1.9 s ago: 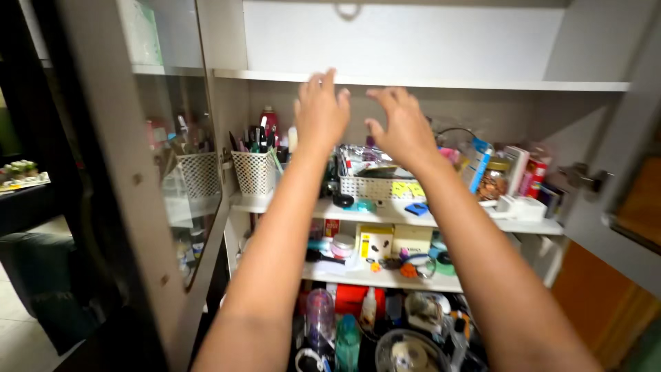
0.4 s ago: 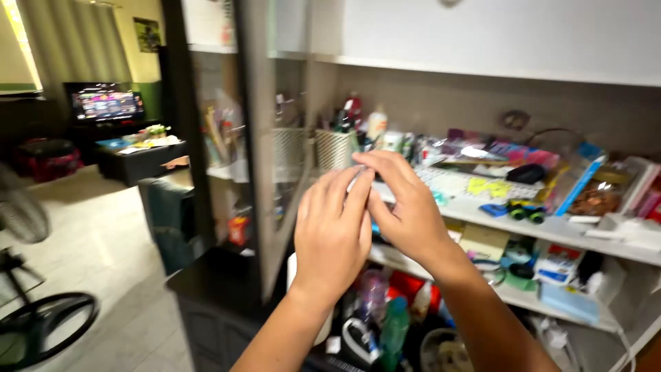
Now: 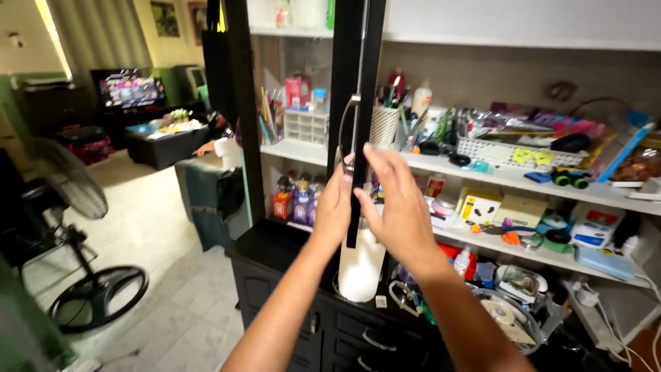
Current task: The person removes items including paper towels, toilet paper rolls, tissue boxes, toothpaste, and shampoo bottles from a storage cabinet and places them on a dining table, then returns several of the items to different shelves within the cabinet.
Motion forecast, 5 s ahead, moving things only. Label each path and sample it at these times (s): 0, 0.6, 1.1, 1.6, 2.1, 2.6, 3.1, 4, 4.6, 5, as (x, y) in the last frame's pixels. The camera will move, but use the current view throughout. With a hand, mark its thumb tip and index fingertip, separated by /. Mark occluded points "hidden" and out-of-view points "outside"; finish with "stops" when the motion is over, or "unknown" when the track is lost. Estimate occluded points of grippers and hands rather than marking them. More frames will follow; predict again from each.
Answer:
black cabinet door with multiple glass panes: (359, 83) (441, 82) (435, 92) (423, 124) stops
tall black-framed glass cabinet door: (291, 103) (291, 103) (291, 103) (291, 103) (287, 139) (238, 148) (174, 134) (202, 66) stops
left hand: (346, 175)/(350, 153) (489, 199)/(493, 159) (473, 196)/(487, 167) (346, 183)/(345, 164) (319, 192)/(316, 169) (257, 188)/(257, 170) (180, 182)/(167, 162) (327, 8)/outside (320, 6)/outside (284, 17)/outside
right hand: (359, 193)/(368, 148) (511, 190)/(513, 160) (497, 185)/(506, 148) (361, 188)/(360, 171) (331, 177)/(344, 167) (254, 207)/(263, 192) (174, 206)/(171, 184) (325, 14)/outside (334, 19)/outside (324, 14)/outside

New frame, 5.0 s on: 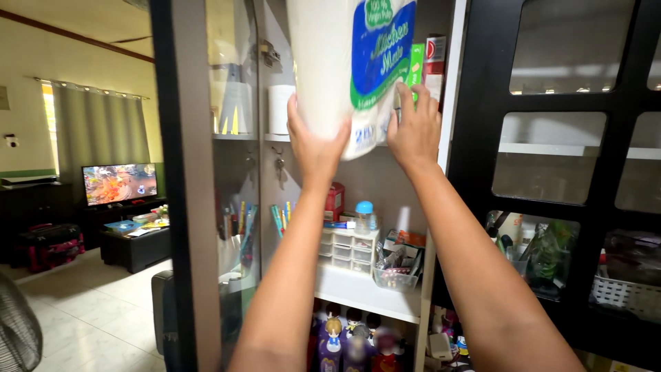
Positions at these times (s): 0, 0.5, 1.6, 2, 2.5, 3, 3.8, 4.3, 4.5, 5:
Kitchen Mate paper towel twin pack: (349, 67) (352, 133) outside hidden hidden hidden hidden hidden hidden hidden
left hand: (347, 122)/(291, 94) (350, 232)/(283, 195) unknown
right hand: (394, 118)/(402, 86) (417, 120)/(401, 119) outside unknown

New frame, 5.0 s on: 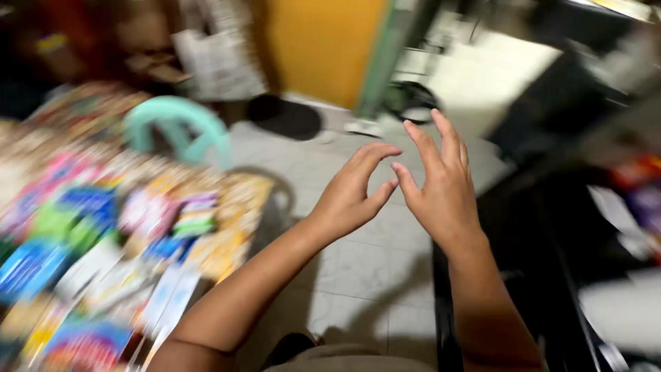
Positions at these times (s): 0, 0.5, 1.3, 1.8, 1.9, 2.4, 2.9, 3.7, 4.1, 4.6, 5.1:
Tisyu toilet paper multipack: hidden hidden hidden hidden hidden hidden hidden outside outside (493, 172) outside
left hand: (393, 184)/(396, 150) outside unknown
right hand: (395, 168)/(409, 126) outside unknown

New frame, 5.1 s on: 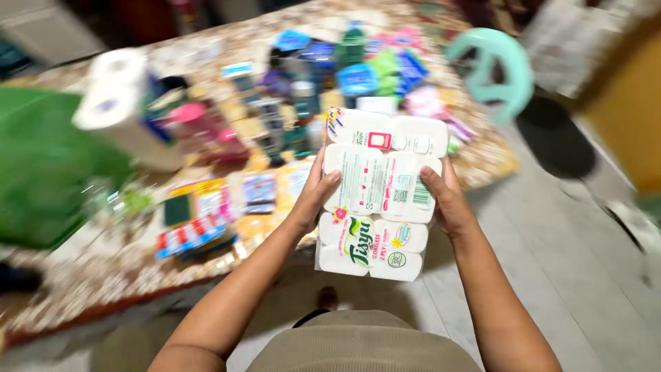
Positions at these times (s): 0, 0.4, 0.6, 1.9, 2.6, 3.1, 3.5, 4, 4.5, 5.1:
Tisyu toilet paper multipack: (379, 194) (256, 177) (219, 165) (77, 177) (113, 170) (97, 179) stops
clear plastic bag with green items: (119, 199) (119, 199) (119, 199) (186, 166) (180, 166) (180, 166) hidden hidden hidden hidden
left hand: (336, 174)/(332, 144) (199, 166)/(215, 154) (169, 181)/(162, 160) (106, 209)/(34, 207) (130, 230)/(126, 231) (165, 202)/(146, 179) (391, 220)/(399, 188) outside unknown
right hand: (424, 170)/(421, 145) (280, 142)/(279, 127) (235, 121)/(233, 118) (192, 182)/(186, 173) (155, 178)/(150, 159) (164, 197)/(147, 154) (395, 227)/(426, 183) outside unknown

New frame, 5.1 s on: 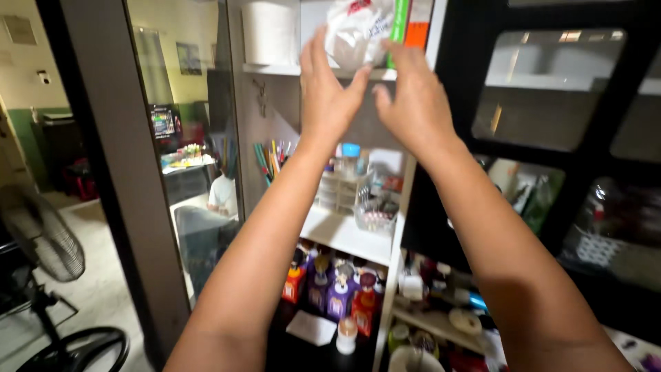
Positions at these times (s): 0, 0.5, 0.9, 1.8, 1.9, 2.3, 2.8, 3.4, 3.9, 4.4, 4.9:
single white toilet paper roll: (271, 34) (271, 34) (275, 30) (248, 115) (247, 160) outside hidden hidden hidden hidden hidden
white and red cotton roll package: (358, 34) (339, 10) (331, 25) (388, 81) (401, 124) outside hidden hidden hidden hidden hidden
left hand: (367, 68)/(325, 23) (318, 15)/(313, 3) (296, 45)/outside (282, 157)/(226, 124) (282, 201)/(227, 167) outside unknown
right hand: (380, 92)/(387, 41) (327, 68)/outside (329, 57)/(335, 3) (371, 138)/(444, 98) (391, 166)/(456, 137) outside/(369, 337) unknown

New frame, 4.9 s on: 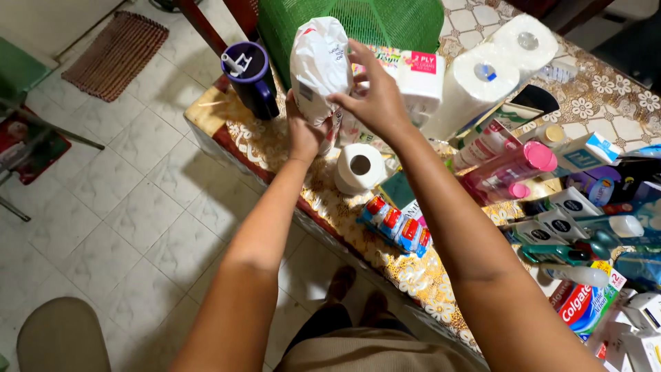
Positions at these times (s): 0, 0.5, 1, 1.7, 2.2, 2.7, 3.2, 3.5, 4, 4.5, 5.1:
Tisyu toilet paper multipack: (408, 85) (396, 84) (393, 92) (393, 92) hidden hidden hidden hidden hidden hidden hidden
white and red cotton roll package: (318, 77) (328, 52) (325, 61) (325, 61) hidden hidden hidden hidden hidden hidden hidden
left hand: (331, 115)/(294, 85) (336, 105)/(292, 66) (357, 127)/(315, 86) (588, 352)/(634, 306) outside unknown
right hand: (333, 102)/(353, 47) (370, 113)/(375, 69) (367, 124)/(377, 79) (590, 356)/outside outside unknown

